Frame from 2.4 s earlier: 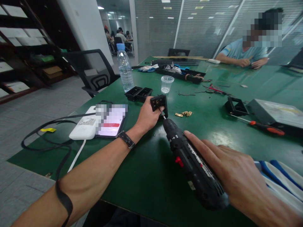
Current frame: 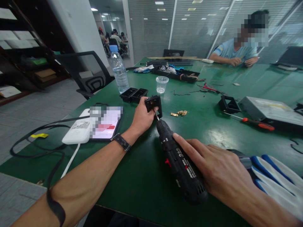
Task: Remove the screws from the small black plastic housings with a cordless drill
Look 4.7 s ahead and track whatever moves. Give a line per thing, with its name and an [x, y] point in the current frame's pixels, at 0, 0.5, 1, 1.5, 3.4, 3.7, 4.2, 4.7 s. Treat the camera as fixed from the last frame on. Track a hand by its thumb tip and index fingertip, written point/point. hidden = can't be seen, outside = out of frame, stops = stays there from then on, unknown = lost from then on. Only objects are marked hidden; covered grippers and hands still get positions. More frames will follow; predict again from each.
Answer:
black cordless drill: [179, 161] [179, 162] [179, 162] [187, 163] hidden [185, 158] [185, 161] [185, 161]
small black plastic housing: [153, 105] [154, 104] [154, 104] [157, 100] hidden [162, 106] [155, 104] [151, 103]
left hand: [157, 108]/[152, 103] [156, 109]/[153, 102] [156, 109]/[153, 102] [153, 106]/[155, 93] [161, 113]/[165, 109] [155, 109]/[161, 101] [156, 110]/[154, 97] [156, 110]/[151, 96]
right hand: [198, 163]/[176, 137] [198, 163]/[175, 137] [199, 163]/[175, 137] [200, 161]/[183, 134] unknown

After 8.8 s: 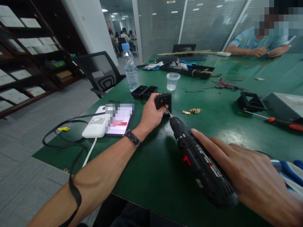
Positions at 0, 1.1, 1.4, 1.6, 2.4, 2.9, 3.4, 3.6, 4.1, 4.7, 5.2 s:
right hand: [219, 161]/[195, 133] [215, 161]/[193, 135] [216, 162]/[193, 135] [216, 161]/[193, 135] [216, 161]/[193, 134] [216, 162]/[193, 136] [217, 162]/[193, 134] [217, 163]/[194, 134] [217, 163]/[194, 134] [214, 166]/[194, 135] [214, 165]/[195, 134]

